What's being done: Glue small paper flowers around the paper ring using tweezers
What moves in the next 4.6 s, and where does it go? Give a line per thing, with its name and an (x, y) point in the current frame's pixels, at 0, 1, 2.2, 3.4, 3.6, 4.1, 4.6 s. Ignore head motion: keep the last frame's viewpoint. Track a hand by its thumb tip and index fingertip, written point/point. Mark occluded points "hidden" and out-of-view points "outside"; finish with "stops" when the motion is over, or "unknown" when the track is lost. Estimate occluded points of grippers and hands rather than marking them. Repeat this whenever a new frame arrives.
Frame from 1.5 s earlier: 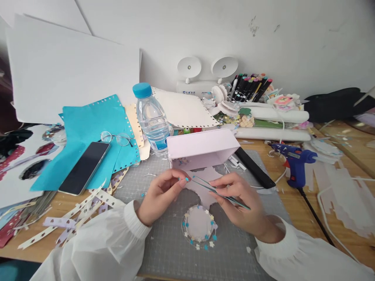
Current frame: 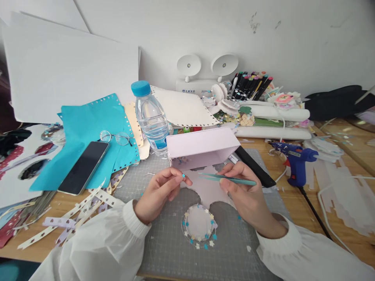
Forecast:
teal tweezers: (230, 179) (220, 180) (222, 187) (226, 177) (226, 177) (229, 189) (196, 211)
small blue paper flower: (183, 176) (184, 178) (189, 180) (197, 176) (196, 176) (196, 176) (189, 189)
left hand: (184, 175)/(183, 181) (185, 178)/(184, 182) (188, 180)/(189, 184) (178, 178)/(184, 173) (177, 179)/(185, 175) (184, 181)/(188, 186) (200, 208)/(182, 233)
right hand: (222, 180)/(228, 179) (213, 181)/(219, 182) (211, 187)/(216, 188) (221, 176)/(227, 179) (220, 176)/(226, 179) (222, 190)/(227, 193) (204, 234)/(203, 250)

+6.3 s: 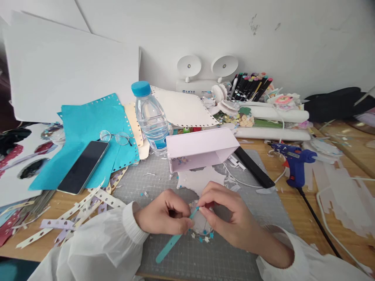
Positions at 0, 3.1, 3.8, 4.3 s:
teal tweezers: (177, 236) (176, 229) (175, 229) (172, 209)
blue hot glue gun: (294, 159) (325, 148) (248, 181) (248, 167)
small blue paper flower: (197, 208) (207, 199) stops
left hand: (193, 226)/(173, 232) (194, 211)/(171, 221) (194, 211)/(171, 222) (186, 191)/(177, 206)
right hand: (203, 208)/(201, 214) (290, 153)/(312, 146) (233, 182)/(243, 175) (233, 170)/(239, 170)

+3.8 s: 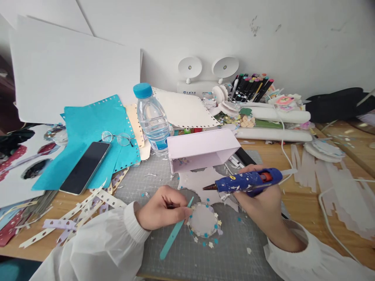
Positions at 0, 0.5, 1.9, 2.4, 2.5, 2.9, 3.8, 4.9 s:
teal tweezers: (176, 229) (173, 209) (173, 189) (173, 188) (174, 188) (184, 190) (196, 192) (192, 191)
blue hot glue gun: (249, 182) (249, 167) hidden (252, 163) stops
left hand: (195, 212)/(172, 222) (187, 191)/(178, 206) (172, 191)/(174, 189) (174, 190)/(175, 189) (174, 190)/(177, 190) (186, 197)/(189, 191) (191, 194)/(200, 189) (187, 191)/(194, 187)
right hand: (234, 182)/(244, 176) (234, 171)/(240, 171) unknown

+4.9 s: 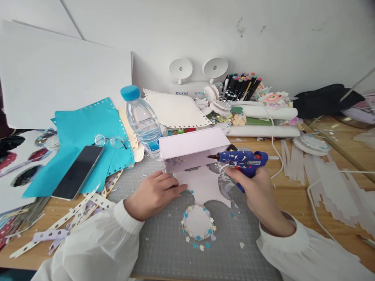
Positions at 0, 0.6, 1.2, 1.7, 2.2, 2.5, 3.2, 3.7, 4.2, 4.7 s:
left hand: (180, 191)/(187, 187) (179, 191)/(186, 187) (175, 188)/(180, 188) (181, 191)/(187, 185) (180, 193)/(185, 188) (180, 192)/(184, 189) (175, 187)/(180, 187) (180, 192)/(185, 187) (180, 190)/(185, 187) (181, 193)/(183, 192)

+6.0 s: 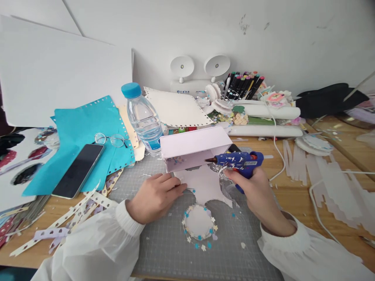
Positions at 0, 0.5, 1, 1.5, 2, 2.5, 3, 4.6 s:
teal tweezers: (187, 189) (188, 189) (187, 190) (184, 188) (182, 182) (173, 203) stops
blue hot glue gun: (239, 162) (239, 161) (239, 162) (239, 162) (240, 173) (237, 174) stops
small blue paper flower: (194, 191) (194, 191) (194, 191) (194, 188) (190, 174) (192, 179) (192, 182) (192, 183)
left hand: (181, 192)/(186, 187) (179, 191)/(186, 186) (182, 192)/(186, 190) (177, 187)/(185, 186) (184, 183)/(182, 190) (185, 189)/(184, 194) (186, 192)/(184, 196) (186, 195)/(183, 197)
right hand: (225, 167)/(231, 168) (224, 168)/(230, 166) (225, 167)/(231, 168) (224, 167)/(231, 166) (230, 177)/(236, 167) (228, 177)/(235, 168) stops

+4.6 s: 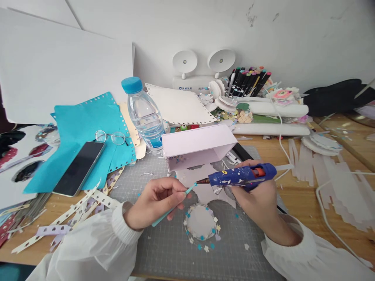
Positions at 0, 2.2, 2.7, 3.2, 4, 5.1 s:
teal tweezers: (173, 205) (173, 209) (186, 208) (214, 205) (216, 184) (214, 184)
blue hot glue gun: (242, 176) (292, 155) stops
small blue paper flower: (196, 183) (195, 185) (188, 174) (203, 167) (198, 204) (197, 205)
paper ring decorated with flowers: (200, 222) (200, 222) (200, 222) (200, 222) (193, 218) (193, 219)
left hand: (190, 196)/(186, 197) (186, 197)/(185, 199) (189, 193)/(192, 196) (188, 185)/(192, 191) (192, 213)/(175, 219) (190, 211)/(176, 219)
right hand: (231, 178)/(240, 171) (301, 161)/(337, 157) (201, 217)/(189, 224) (215, 204)/(213, 222) (220, 179)/(218, 180) (217, 178)/(215, 181)

